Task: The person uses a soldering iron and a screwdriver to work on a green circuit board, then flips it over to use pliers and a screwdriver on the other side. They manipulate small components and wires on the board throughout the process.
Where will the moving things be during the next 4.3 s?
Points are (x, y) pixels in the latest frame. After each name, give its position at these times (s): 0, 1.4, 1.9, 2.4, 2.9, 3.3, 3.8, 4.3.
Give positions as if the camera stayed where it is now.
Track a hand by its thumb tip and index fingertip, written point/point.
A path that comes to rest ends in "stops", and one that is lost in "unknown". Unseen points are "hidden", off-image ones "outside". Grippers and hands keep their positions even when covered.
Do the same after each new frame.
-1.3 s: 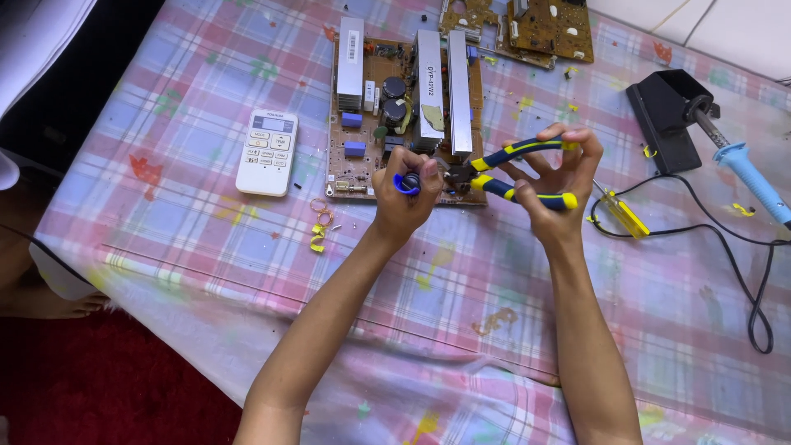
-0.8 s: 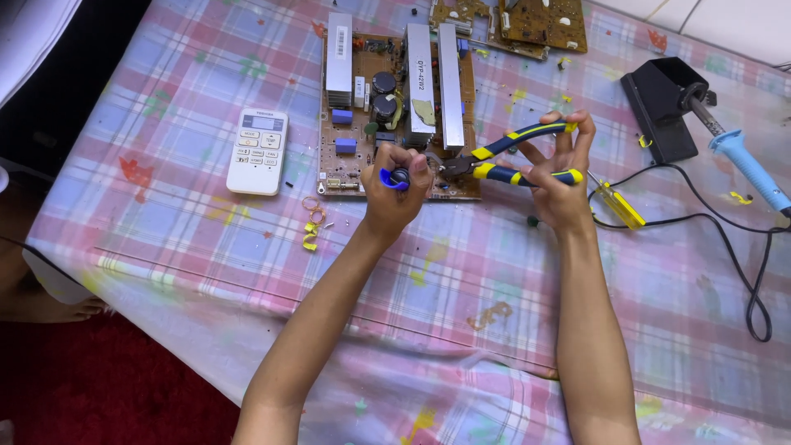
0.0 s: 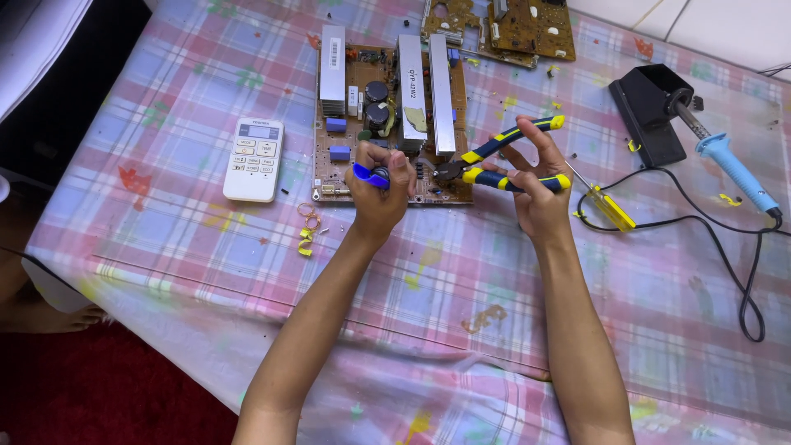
large green and brown circuit board: (392, 122) (392, 122) (392, 122) (392, 122) (392, 122) (399, 123) (388, 48) (411, 43)
blue and yellow cutting pliers: (489, 166) (553, 172) (556, 175) (530, 187) (539, 189) stops
silver and blue desoldering pump: (374, 177) (333, 159) (365, 172) (368, 172) (354, 168) (342, 166) (320, 194) (315, 162)
left hand: (401, 155)/(402, 171) (347, 132)/(354, 144) (384, 141)/(374, 162) (386, 140)/(377, 162) (362, 135)/(358, 156) (351, 133)/(351, 153) (328, 156)/(329, 172) (331, 123)/(323, 141)
right hand: (508, 176)/(521, 125) (596, 154)/(609, 156) (580, 147)/(618, 151) (554, 168)/(575, 163) (449, 210)/(451, 202) (450, 200)/(454, 202) (487, 81)/(480, 83) outside

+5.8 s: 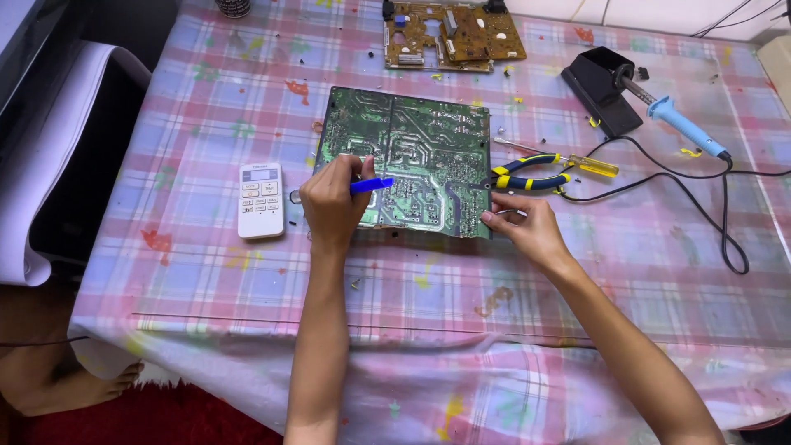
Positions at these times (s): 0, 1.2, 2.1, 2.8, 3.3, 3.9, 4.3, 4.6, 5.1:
large green and brown circuit board: (404, 161) (411, 185) (405, 185) (397, 181) (399, 182) (398, 182) (397, 181) (395, 172) (410, 158)
silver and blue desoldering pump: (351, 188) (349, 182) (397, 102) stops
yellow-handled screwdriver: (566, 158) (573, 154) (551, 182) (549, 181) (552, 163) (548, 162) (551, 152) (546, 182) (506, 207)
left hand: (372, 158)/(360, 175) (417, 189)/(397, 172) (493, 262)/(503, 241) (509, 299)/(512, 256) (514, 267)/(503, 248) (504, 265)/(499, 241) (480, 267)/(500, 247) (437, 276)/(469, 267) (385, 235)/(396, 240)
right hand: (487, 215)/(491, 196) (580, 169)/(575, 154) (547, 195)/(529, 178) (526, 191)/(502, 183) (518, 176)/(500, 179) (524, 177)/(504, 177) (519, 168)/(501, 173) (511, 189)/(493, 190) (488, 210)/(473, 209)

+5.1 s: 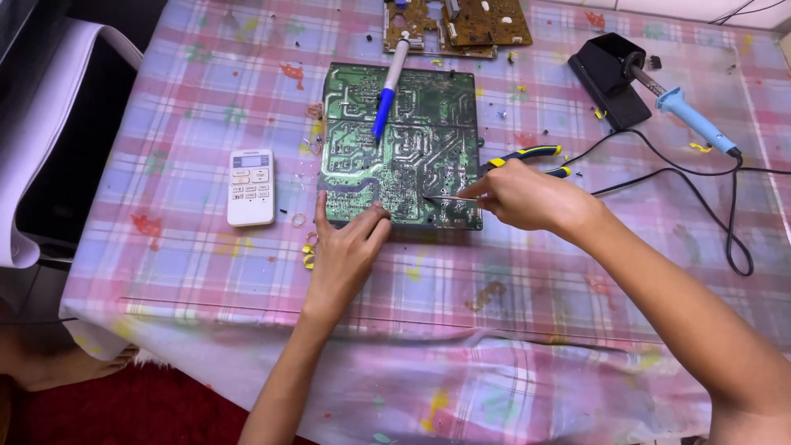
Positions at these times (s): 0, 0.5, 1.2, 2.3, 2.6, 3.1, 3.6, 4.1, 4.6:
large green and brown circuit board: (400, 146) (399, 143) (395, 141) (388, 140) (389, 140) (389, 144) (384, 142) stops
yellow-handled screwdriver: (494, 200) (512, 187) (507, 203) (499, 242) (505, 220) (510, 222) (456, 202) (506, 235) (451, 193)
left hand: (373, 224)/(385, 230) (391, 239)/(405, 220) (394, 243)/(407, 221) (397, 238)/(409, 224) (401, 227)/(410, 223) (410, 217)/(416, 219) stops
right hand: (480, 202)/(465, 200) (486, 190)/(471, 186) (481, 199)/(467, 200) (454, 210)/(450, 218) (487, 212)/(457, 197) (473, 208)/(458, 198) (481, 211)/(458, 199) (469, 221)/(457, 202) (474, 202)/(461, 194)

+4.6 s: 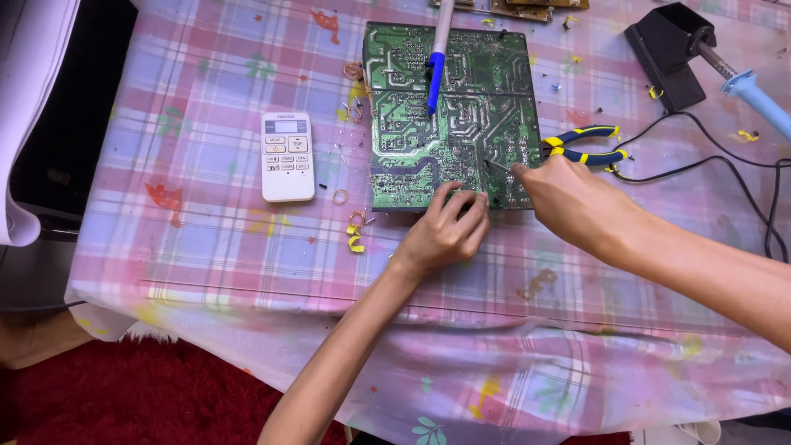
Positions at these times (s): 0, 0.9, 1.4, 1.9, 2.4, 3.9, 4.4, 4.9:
yellow-handled screwdriver: (517, 174) (515, 184) (573, 229) (584, 226) (593, 217) (587, 221) (534, 166) (549, 195)
right hand: (544, 186)/(525, 175) (550, 199)/(512, 182) (529, 193)/(521, 194) (526, 189)/(514, 185) (529, 194)/(513, 177) (545, 200)/(511, 179) (547, 183)/(526, 165) (541, 195)/(517, 180)

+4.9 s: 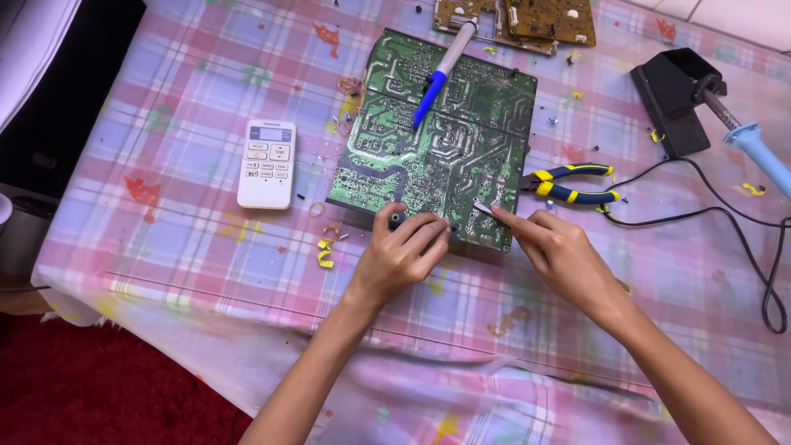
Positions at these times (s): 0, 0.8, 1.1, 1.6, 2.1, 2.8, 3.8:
large green and brown circuit board: (439, 138) (442, 139) (443, 140) (437, 138) (428, 140) (418, 138) (418, 137)
yellow-handled screwdriver: (525, 232) (569, 174) (562, 181) (576, 239) (494, 210) (553, 249) (494, 204)
right hand: (517, 232)/(494, 214) (530, 160)/(533, 133) (535, 160)/(546, 131) (532, 224)/(507, 212) (529, 218)/(495, 214) (494, 215)/(486, 217) (529, 205)/(482, 197)

